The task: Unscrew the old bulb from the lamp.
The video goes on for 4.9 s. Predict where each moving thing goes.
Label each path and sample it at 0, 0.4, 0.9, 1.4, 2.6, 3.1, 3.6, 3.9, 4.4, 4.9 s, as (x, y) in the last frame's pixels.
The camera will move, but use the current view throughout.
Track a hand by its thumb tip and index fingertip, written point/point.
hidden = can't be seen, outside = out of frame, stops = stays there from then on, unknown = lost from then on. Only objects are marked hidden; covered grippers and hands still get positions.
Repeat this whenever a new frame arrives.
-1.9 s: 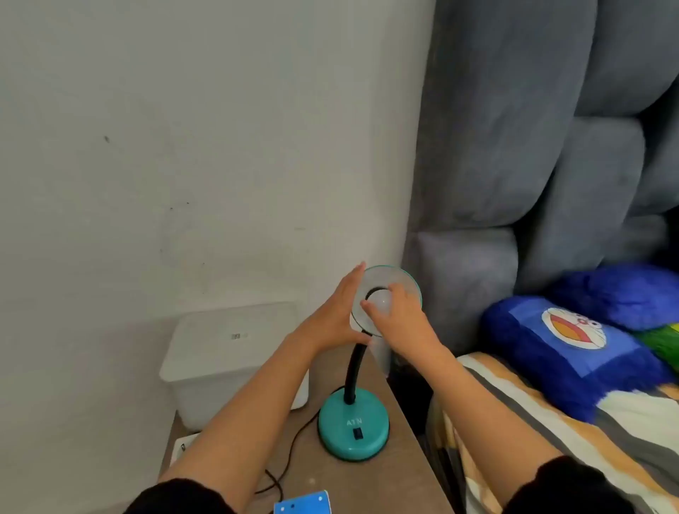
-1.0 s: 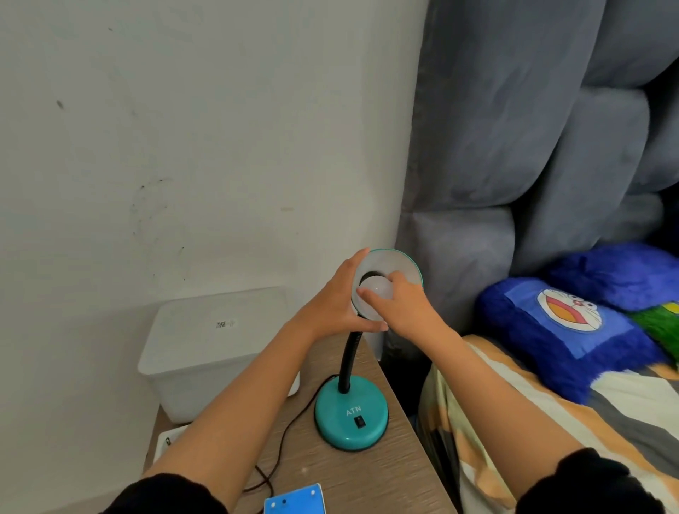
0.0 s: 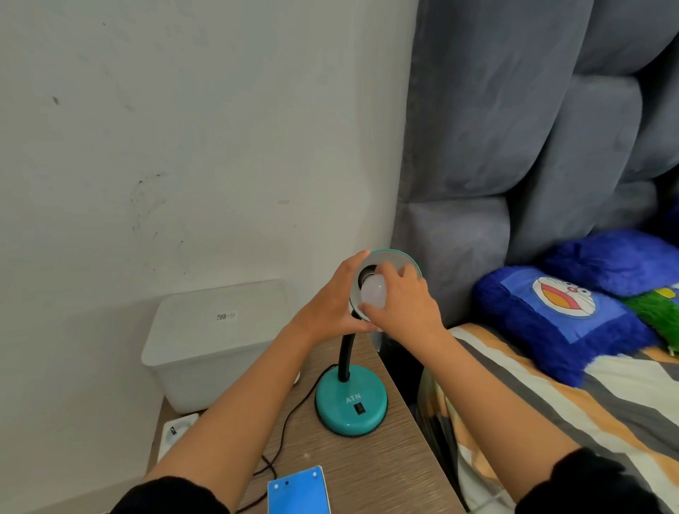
white light bulb: (375, 290) (380, 290) (377, 288) (376, 286) (373, 282) (366, 281) (365, 281) (364, 281) (370, 276) (367, 275)
right hand: (364, 302)/(379, 269) (361, 287)/(393, 271) (361, 289)/(376, 266) (361, 295)/(378, 265) (353, 282)/(375, 261) (358, 286)/(364, 255) (363, 294)/(367, 260) (366, 293)/(363, 257) (357, 277)/(374, 255) (361, 288)/(367, 256)

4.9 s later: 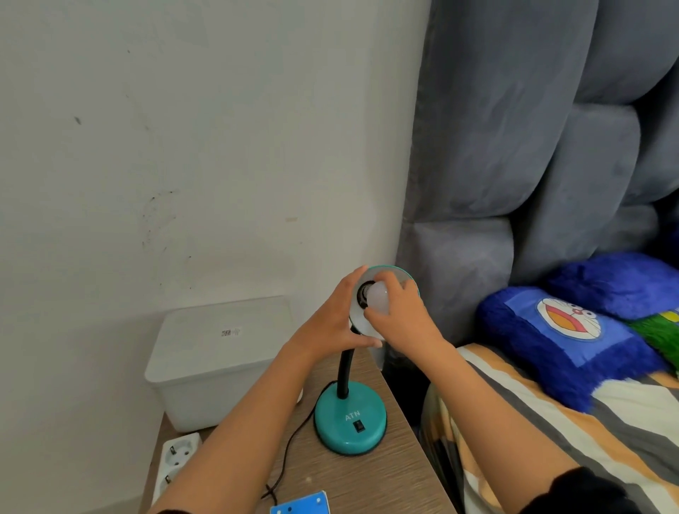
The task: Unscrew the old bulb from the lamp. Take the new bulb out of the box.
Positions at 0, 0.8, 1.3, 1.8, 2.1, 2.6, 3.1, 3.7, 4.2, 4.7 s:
white light bulb: (379, 297) (375, 414) (373, 511) outside stops
blue and white bulb box: (300, 506) (300, 506) (312, 497) (314, 498) (316, 497) (317, 497) (317, 504) stops
left hand: (382, 342)/(364, 265) (322, 505)/(300, 427) outside/(306, 490) outside/(298, 491) outside/(298, 490) outside/(300, 488) outside/(285, 474) outside/(271, 474) outside/(271, 478) outside/(269, 479)
right hand: (368, 307)/(374, 275) (360, 454)/(371, 404) outside/(368, 494) outside/(336, 477) outside/(309, 510) outside/(309, 500) (315, 490)/(310, 475) outside/(306, 499) outside outside/(287, 506)

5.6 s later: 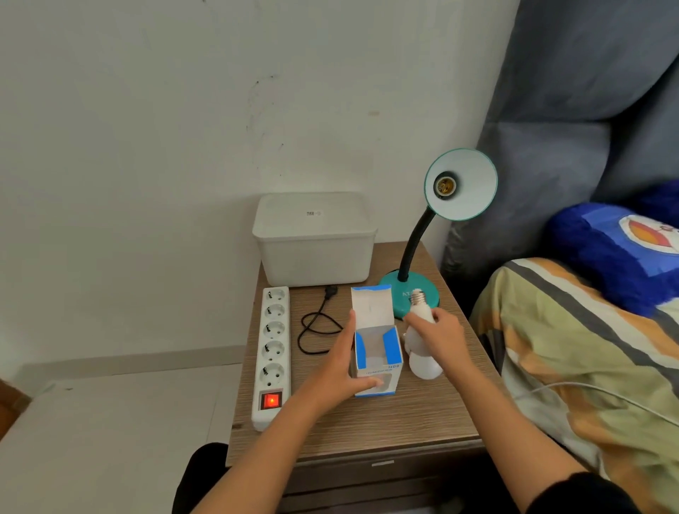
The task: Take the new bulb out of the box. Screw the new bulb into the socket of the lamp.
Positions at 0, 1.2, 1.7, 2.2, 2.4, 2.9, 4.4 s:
white light bulb: (419, 321) (406, 331) (405, 332) (473, 222) (471, 194) (456, 184) (459, 181)
left hand: (385, 382)/(355, 309) (367, 353)/(362, 324) (368, 355)/(362, 321) (424, 232)/(415, 176) (447, 220)/(445, 144) (453, 215)/(459, 142) (450, 219)/(453, 148)
right hand: (402, 317)/(414, 320) (384, 346)/(395, 324) (383, 346)/(393, 324) (458, 212)/(472, 206) (458, 189)/(464, 182) (453, 186)/(464, 179) (445, 182)/(463, 165)

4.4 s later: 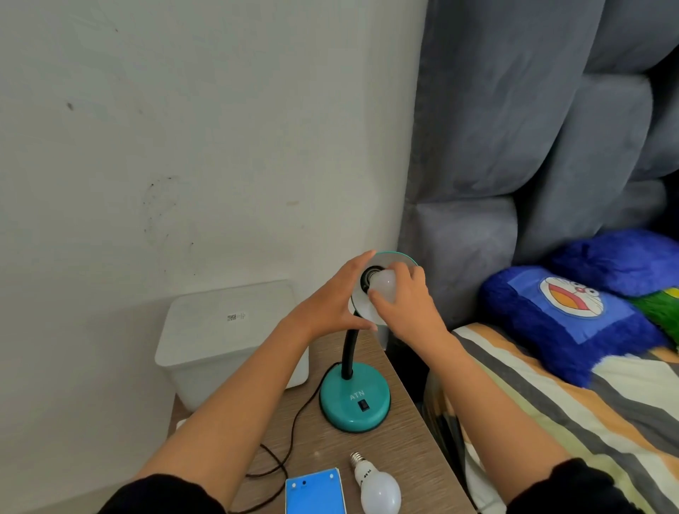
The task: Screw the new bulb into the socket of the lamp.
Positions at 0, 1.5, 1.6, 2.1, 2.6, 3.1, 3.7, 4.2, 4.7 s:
right hand: (370, 287)/(386, 263) (367, 288)/(398, 279) (370, 280)/(399, 280) (365, 286)/(397, 272) (361, 294)/(391, 271) (364, 294)/(391, 266) (366, 286)/(394, 267) (365, 292)/(387, 264) (368, 305)/(377, 266)

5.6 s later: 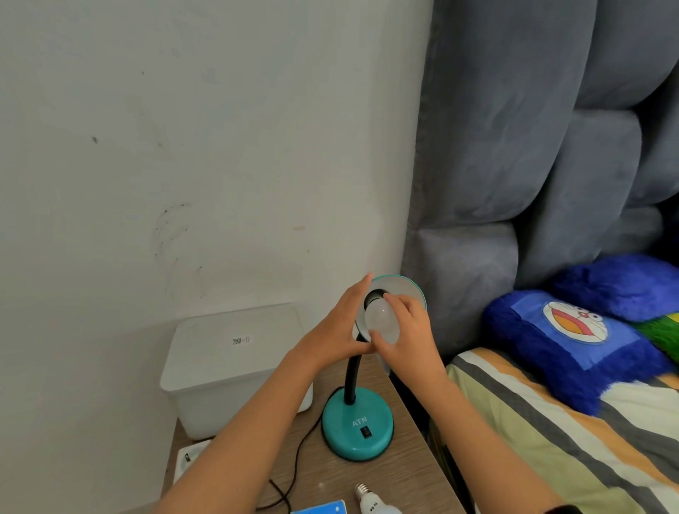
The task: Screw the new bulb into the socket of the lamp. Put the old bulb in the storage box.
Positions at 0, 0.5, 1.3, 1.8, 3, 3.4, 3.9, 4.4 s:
white storage box lid: (236, 343) (236, 343) (236, 343) (239, 342) outside outside outside outside
left hand: (386, 343)/(370, 270) (374, 338)/(362, 278) (186, 362)/(158, 346) (201, 359)/(186, 343) outside outside outside outside
right hand: (373, 328)/(383, 291) (378, 318)/(388, 288) (273, 350)/(300, 324) (267, 341)/(303, 318) outside/(432, 499) outside outside outside

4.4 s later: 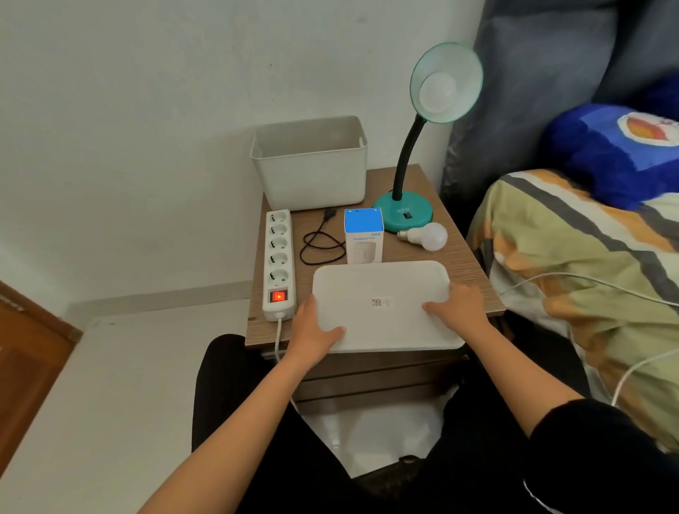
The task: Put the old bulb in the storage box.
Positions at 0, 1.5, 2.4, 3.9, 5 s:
white light bulb: (426, 236) (389, 168) (325, 140) (332, 138) (332, 138)
white storage box lid: (384, 304) (382, 295) hidden (384, 301) (387, 284)
left hand: (344, 326)/(325, 301) (314, 193)/(304, 194) (302, 146)/(291, 144) (341, 276)/(326, 260) (341, 290)/(314, 258)
right hand: (421, 301)/(445, 292) (385, 184)/(391, 166) (322, 149)/(329, 143) (426, 263)/(434, 264) (442, 287)/(455, 260)

